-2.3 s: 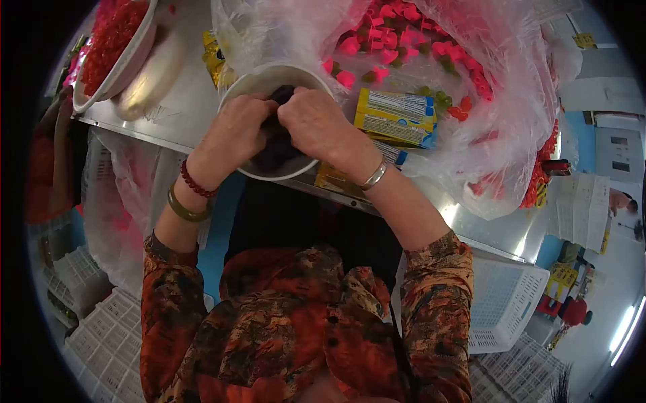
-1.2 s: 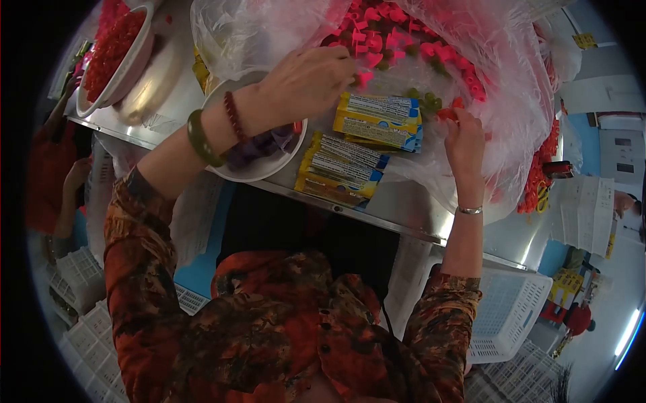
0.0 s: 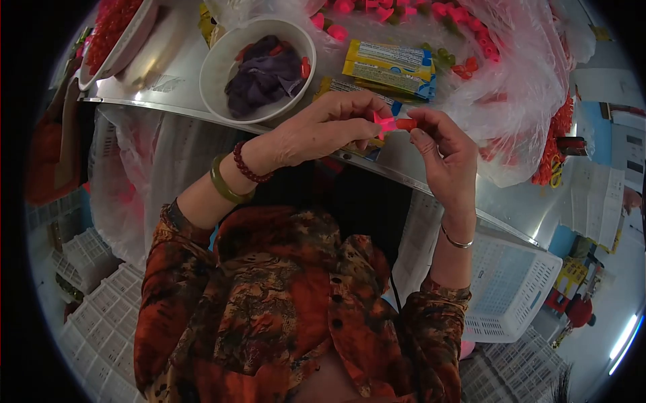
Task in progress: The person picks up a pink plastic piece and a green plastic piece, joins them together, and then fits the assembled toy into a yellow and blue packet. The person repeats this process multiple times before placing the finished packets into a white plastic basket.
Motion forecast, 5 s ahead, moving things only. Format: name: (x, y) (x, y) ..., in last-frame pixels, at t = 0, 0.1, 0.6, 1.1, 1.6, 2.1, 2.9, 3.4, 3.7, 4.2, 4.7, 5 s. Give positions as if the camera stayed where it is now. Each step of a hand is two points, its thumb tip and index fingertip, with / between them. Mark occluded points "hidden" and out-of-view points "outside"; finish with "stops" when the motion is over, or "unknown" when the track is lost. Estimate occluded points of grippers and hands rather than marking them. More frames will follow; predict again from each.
pink plastic piece with green tip: (384, 124) (384, 127) (379, 133) (395, 125) (411, 138) (408, 142) (417, 147) (406, 145) (400, 137) (373, 133) hidden hidden
small red plastic piece: (405, 124) (400, 127) (387, 134) (404, 128) (420, 140) (418, 144) (426, 150) (416, 150) (408, 143) hidden hidden hidden
yellow and blue packet: (363, 150) (363, 150) (363, 150) (363, 150) (363, 150) (366, 144) (372, 144) (373, 142) (377, 132) (429, 155) stops
left hand: (375, 128)/(390, 124) (379, 131)/(390, 129) (369, 142)/(388, 116) (371, 143)/(388, 104) (360, 138)/(365, 126) (356, 131)/(361, 122) (360, 141)/(369, 133) (360, 138)/(367, 130) (365, 144)/(375, 133) (372, 139)/(385, 138) stops
right hand: (413, 129)/(410, 113) (407, 133)/(405, 118) (388, 139)/(382, 125) (407, 134)/(402, 123) (420, 146)/(421, 137) (415, 150)/(417, 141) (424, 155)/(424, 146) (414, 153)/(412, 146) (406, 151)/(409, 137) (410, 145)/(414, 133) (397, 151)/(398, 145) (398, 153)/(418, 139)

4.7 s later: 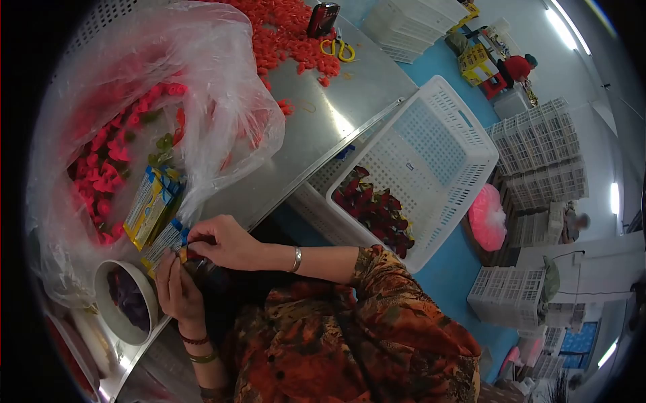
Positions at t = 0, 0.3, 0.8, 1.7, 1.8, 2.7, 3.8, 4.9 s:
yellow and blue packet: (183, 256) (180, 255) (187, 258) (224, 254) (258, 240) (393, 169) hidden hidden
left hand: (176, 266)/(175, 257) (179, 267)/(178, 258) (184, 269)/(185, 260) (206, 276)/(211, 269) (208, 279)/(211, 274) (248, 263)/(257, 253) (173, 269)/(167, 262) (177, 263)/(171, 256)
right hand: (196, 249)/(194, 245) (197, 249)/(187, 232) (206, 251)/(188, 235) (238, 240)/(222, 237) (274, 223)/(256, 218) (402, 173)/(398, 169) (231, 153)/(231, 151) (178, 134)/(178, 129)

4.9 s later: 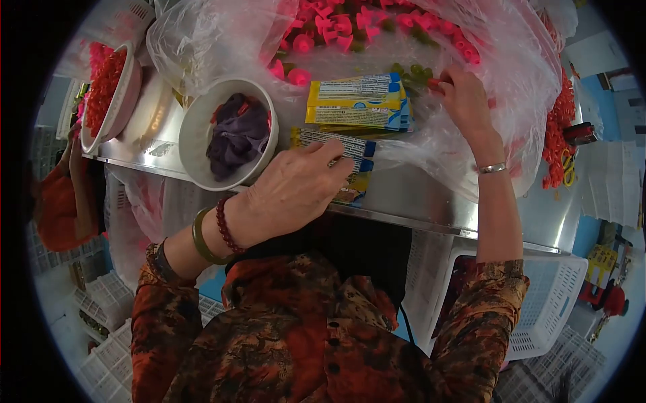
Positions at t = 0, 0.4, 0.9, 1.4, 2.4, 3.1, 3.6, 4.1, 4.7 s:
pink plastic piece with green tip: (298, 77) (297, 79) (297, 82) (287, 40) (423, 312) (353, 205) (345, 204) (337, 212) (353, 225)
small red plastic piece: (436, 86) (435, 89) (422, 126) (456, 157) (470, 196) (381, 195) (371, 201) (374, 206) (369, 216)
left hand: (337, 181)/(341, 171) (292, 106)/(302, 98) (284, 87)/(302, 80) (290, 52)/(298, 38) (421, 314)/(448, 299) (342, 181)/(370, 191) (335, 172)/(360, 199) (331, 162)/(352, 209) (345, 177)/(362, 238)
right hand: (439, 84)/(442, 80) (450, 94)/(448, 86) (439, 134)/(444, 123) (471, 171)/(480, 162) (485, 202)/(486, 193) (399, 196)/(391, 188) (385, 201)/(378, 195) (387, 203)/(381, 200) (377, 210)/(373, 209)

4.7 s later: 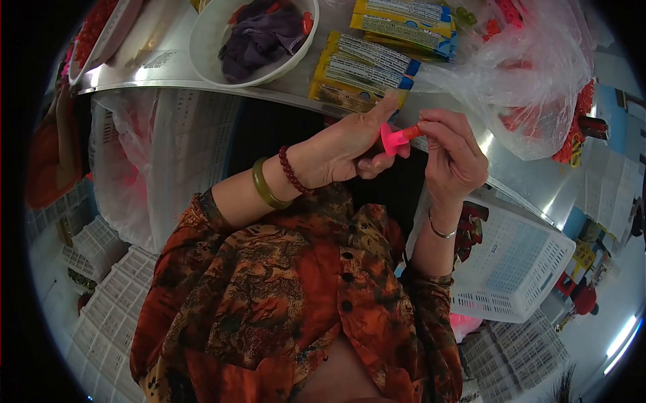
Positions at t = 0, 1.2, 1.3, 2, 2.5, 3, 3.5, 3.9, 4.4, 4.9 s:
pink plastic piece with green tip: (393, 139) (393, 147) (393, 149) (394, 159) (397, 164) (444, 128) (439, 113) (427, 104) (418, 97) (422, 98)
small red plastic piece: (413, 132) (412, 140) (412, 142) (408, 155) (409, 158) (456, 130) (451, 116) (438, 106) (427, 105) (430, 106)
yellow and blue packet: (346, 96) (346, 96) (346, 96) (346, 96) (346, 96) (346, 96) (383, 108) (384, 106) (389, 102) (396, 96)
left hand: (391, 87)/(398, 156) (392, 105)/(396, 152) (392, 107)/(393, 152) (397, 124)/(396, 156) (392, 123)/(404, 168) (376, 102)/(385, 86) (370, 97)/(374, 92) (369, 94)/(374, 87) (373, 97)/(379, 89) (379, 104)/(387, 96)
right hand: (424, 126)/(423, 123) (413, 145)/(416, 134) (413, 146)/(415, 137) (407, 153)/(408, 148) (416, 152)/(417, 147) (457, 131)/(457, 126) (452, 116)/(450, 113) (443, 105)/(435, 102) (424, 105)/(431, 97) (428, 109)/(436, 103)

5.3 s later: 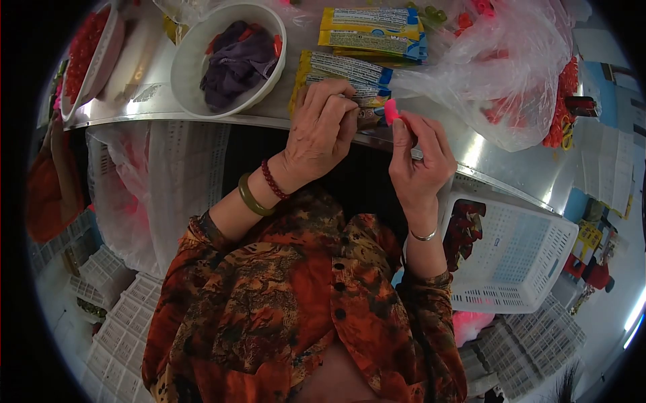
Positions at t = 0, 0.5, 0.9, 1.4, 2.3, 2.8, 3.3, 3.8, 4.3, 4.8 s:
yellow and blue packet: (367, 114) (377, 116) (366, 129) (388, 163) (518, 271) (471, 281) hidden hidden hidden hidden
small red plastic piece: hidden hidden hidden hidden hidden hidden hidden (483, 25) (472, 18) (467, 20)
left hand: (352, 112)/(354, 105) (360, 125)/(371, 121) (366, 147)/(378, 144) (379, 163)/(391, 164) (414, 199)/(424, 207) (421, 196)/(431, 202) (410, 190)/(426, 192) (361, 110)/(368, 102) (347, 115)/(351, 103) (354, 104)/(354, 91)
right hand: (397, 120)/(404, 111) (398, 122)/(396, 115) (399, 145)/(401, 118) (396, 166)/(388, 143) (527, 273)/(527, 265) (471, 287)/(475, 287) (475, 249)/(476, 254) (497, 117)/(501, 115) (469, 21)/(474, 18) (461, 25)/(464, 22)

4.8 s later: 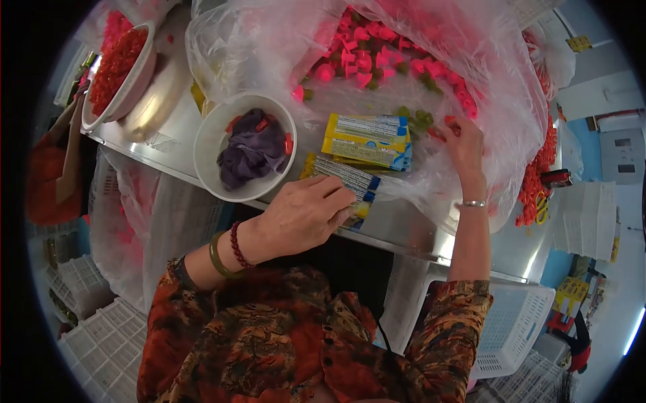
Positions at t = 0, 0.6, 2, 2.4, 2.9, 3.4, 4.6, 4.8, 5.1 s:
pink plastic piece with green tip: hidden hidden (367, 138) (360, 182) (365, 193) hidden (375, 197) (384, 201) (386, 207)
small red plastic piece: (450, 122) (445, 144) (408, 169) (378, 189) (377, 197) (370, 204) hidden hidden hidden
left hand: (345, 212)/(346, 204) (332, 28)/(327, 17) (370, 153)/(383, 124) (363, 201)/(369, 172) (358, 207)/(364, 188) (362, 218)/(365, 203) (339, 215)/(349, 183) (337, 215)/(340, 201) (346, 219)/(348, 204)
right hand: (445, 126)/(448, 123) (449, 146)/(450, 143) (414, 173)/(414, 160) (389, 189)/(388, 176) (390, 197)/(385, 188) (379, 202)/(376, 196) (388, 198)/(383, 193) (397, 203)/(391, 198) (387, 204)/(381, 201)

